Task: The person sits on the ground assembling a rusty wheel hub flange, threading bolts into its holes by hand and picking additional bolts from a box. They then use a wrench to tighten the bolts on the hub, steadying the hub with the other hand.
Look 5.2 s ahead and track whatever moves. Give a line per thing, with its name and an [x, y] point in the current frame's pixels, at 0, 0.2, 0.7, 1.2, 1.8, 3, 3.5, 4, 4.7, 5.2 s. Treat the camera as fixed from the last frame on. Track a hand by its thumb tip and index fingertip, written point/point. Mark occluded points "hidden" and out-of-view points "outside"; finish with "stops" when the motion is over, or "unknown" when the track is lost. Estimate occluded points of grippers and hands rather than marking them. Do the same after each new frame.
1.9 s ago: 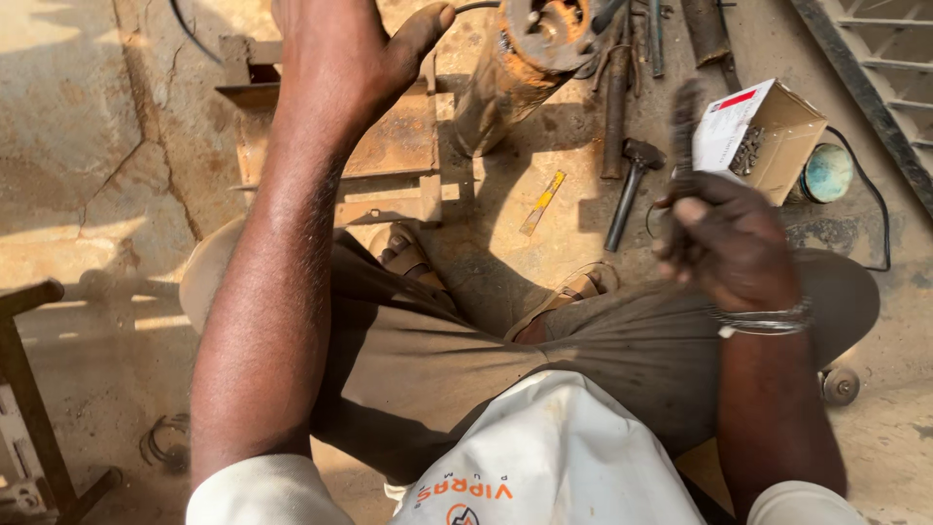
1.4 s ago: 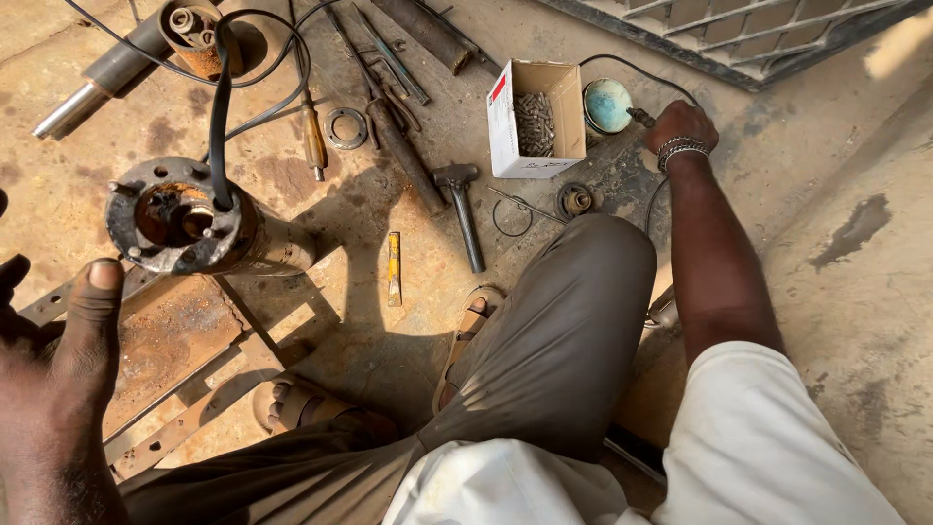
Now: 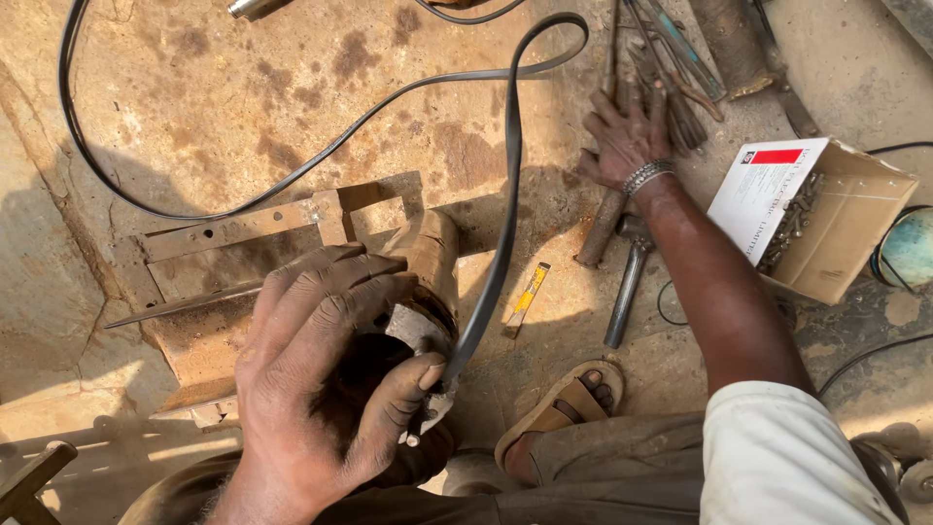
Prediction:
rusty cylindrical housing with hub flange: [408, 314] [413, 317] [409, 313] [410, 305] [409, 324] [411, 326] [420, 306] [423, 301] [424, 311] [423, 299]
rusty orange tin can: hidden hidden hidden hidden [481, 44] [525, 28] [509, 11] hidden hidden hidden
large grey washer: hidden hidden hidden hidden hidden hidden hidden hidden [597, 79] [577, 116]
notched brass ring: hidden hidden hidden hidden hidden [554, 83] [554, 83] [554, 83] [595, 107] [612, 90]
left hand: [445, 358]/[399, 279] [452, 367]/[405, 286] [452, 345]/[402, 267] [451, 349]/[402, 273] [456, 346]/[407, 275] [455, 339]/[416, 271] [466, 344]/[428, 274] [474, 349]/[427, 272] [472, 343]/[419, 265] [473, 338]/[421, 261]
right hand: [575, 157]/[584, 108] [589, 104]/[602, 79] unknown

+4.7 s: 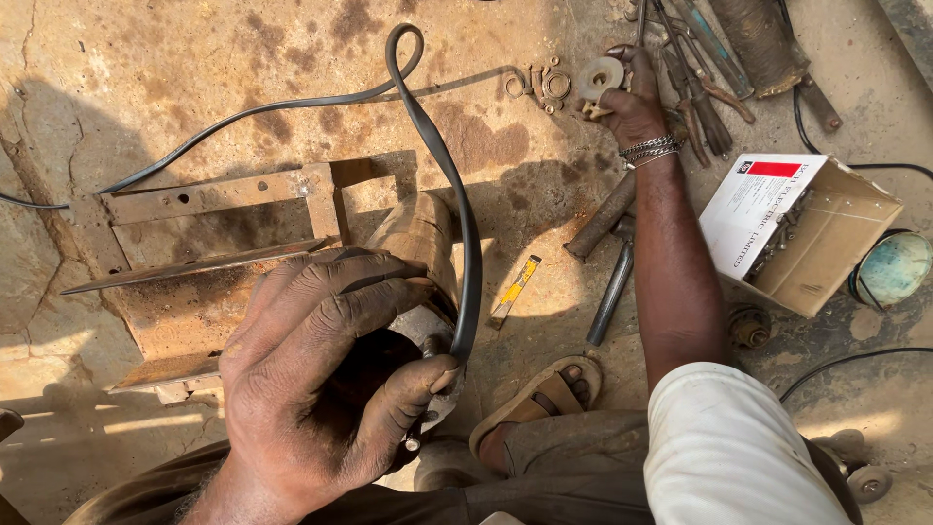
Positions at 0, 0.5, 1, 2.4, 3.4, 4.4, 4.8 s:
rusty cylindrical housing with hub flange: [408, 321] [412, 307] [417, 315] [414, 325] [396, 251] [397, 271] [388, 294]
large grey washer: [599, 79] [574, 116] stops
notched brass ring: [595, 108] [612, 90] hidden hidden [590, 193] stops
small metal bolt: hidden hidden hidden [581, 142] [452, 253] [445, 260] [452, 255]
left hand: [460, 369]/[410, 284] [462, 364]/[412, 281] [464, 364]/[414, 281] [450, 295]/[443, 240] [360, 176]/[344, 164] [349, 205]/[335, 182] [325, 240]/[339, 168]
right hand: [591, 98]/[607, 57] [606, 110]/[621, 65] [549, 114]/[549, 100] [575, 151]/[594, 131] [434, 255]/[453, 242] [431, 259]/[450, 257] [435, 260]/[451, 256]

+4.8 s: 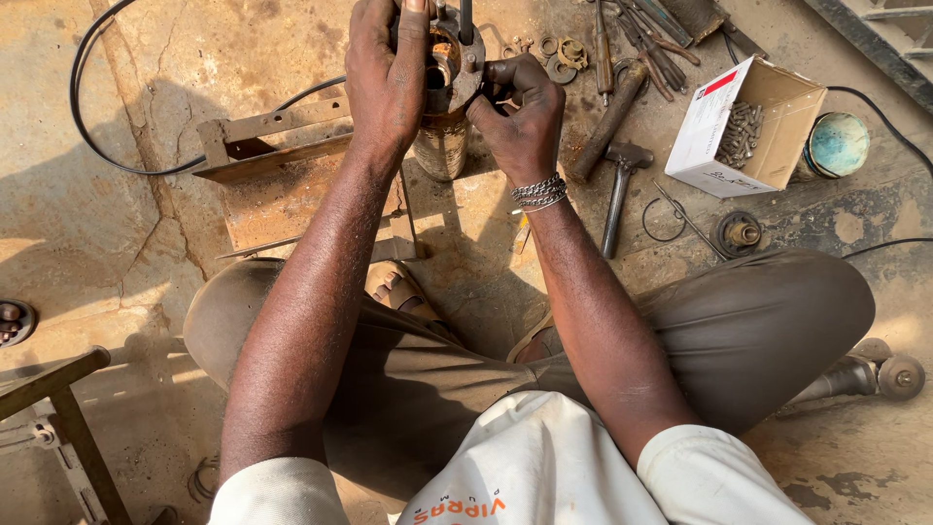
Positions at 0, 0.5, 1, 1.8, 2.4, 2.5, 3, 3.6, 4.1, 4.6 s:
left hand: [415, 8]/outside [418, 8]/[422, 9] [416, 2]/[417, 23] stops

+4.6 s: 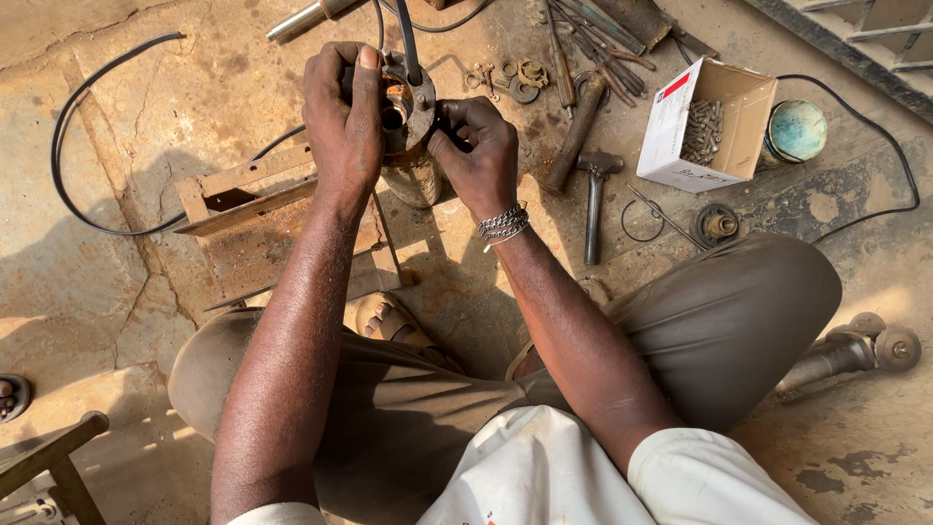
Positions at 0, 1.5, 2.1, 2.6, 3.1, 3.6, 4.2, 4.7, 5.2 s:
rusty cylindrical housing with hub flange: [408, 121] [411, 103] [410, 103] [403, 68] [413, 102] [415, 112] [413, 110] [413, 111] [411, 98]
small metal bolt: hidden hidden hidden [496, 112] [437, 90] [427, 84] stops
left hand: [368, 56]/[371, 66] [428, 94]/[410, 38] [443, 151]/[394, 50] [425, 83]/[357, 18] [401, 72]/[371, 37] [398, 72]/[369, 33] [400, 69]/[376, 36] [407, 69]/[378, 39] [412, 68]/[375, 13]
right hand: [426, 122]/[440, 118] [419, 83]/[431, 74] [504, 57]/[502, 55] [491, 110]/[498, 99] [438, 103]/[444, 84] [418, 100]/[427, 73] [417, 102]/[428, 78] [421, 95]/[431, 81] [427, 95]/[435, 87]

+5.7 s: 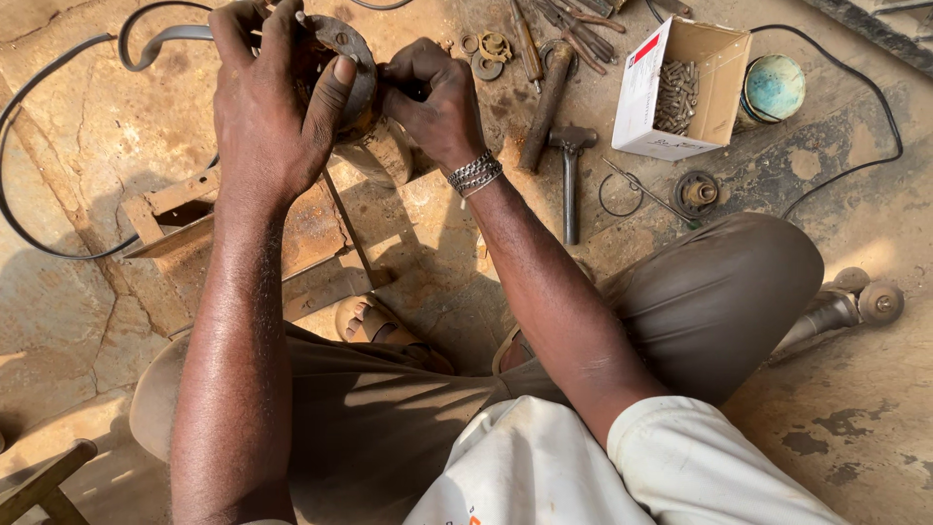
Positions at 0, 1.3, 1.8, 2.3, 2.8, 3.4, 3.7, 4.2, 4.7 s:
rusty cylindrical housing with hub flange: [350, 95] [343, 96] [343, 86] [348, 97] [341, 100] [339, 101] [337, 103] [344, 108] [329, 83]
left hand: [346, 74]/[292, 12] [384, 163]/[296, 33] [371, 173]/[334, 58] [377, 162]/[345, 61] [374, 173]/[336, 56] [376, 178]/[340, 57] [371, 180]/[340, 55] [375, 186]/[347, 68] [353, 149]/[313, 20]
right hand: [374, 89]/[383, 82] [474, 20]/[470, 13] [459, 60]/[448, 50] [464, 51]/[451, 46] [465, 47]/[455, 49] [440, 53]/[433, 54] [452, 59]/[446, 50] [434, 42]/[427, 44] [475, 85]/[468, 80]

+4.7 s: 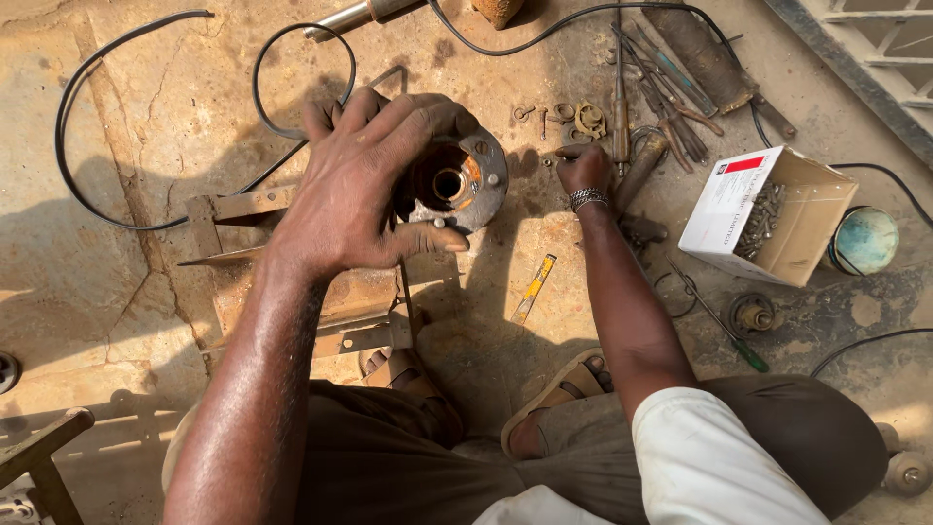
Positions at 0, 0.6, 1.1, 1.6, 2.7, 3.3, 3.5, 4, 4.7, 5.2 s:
rusty cylindrical housing with hub flange: [452, 182] [455, 193] [452, 178] [445, 162] [461, 148] stops
small metal bolt: [551, 159] [518, 136] [497, 134] [506, 144] [498, 111] [496, 106] [494, 107] [493, 107] [497, 110] [499, 113]
left hand: [461, 259]/[451, 111] [476, 225]/[438, 105] [466, 186]/[432, 80] [443, 143]/[397, 37] [453, 110]/[399, 51] [452, 113]/[396, 47] [456, 112]/[397, 42] [455, 110]/[399, 44] [459, 108]/[397, 38] [461, 109]/[404, 33]
right hand: [559, 150]/[554, 144] [518, 148]/[519, 127] [502, 151]/[501, 125] [508, 161]/[511, 142] [480, 119]/[496, 101] [473, 121]/[490, 96] [477, 114]/[494, 92] [479, 110]/[497, 100] [481, 119]/[496, 95] [481, 119]/[495, 106]

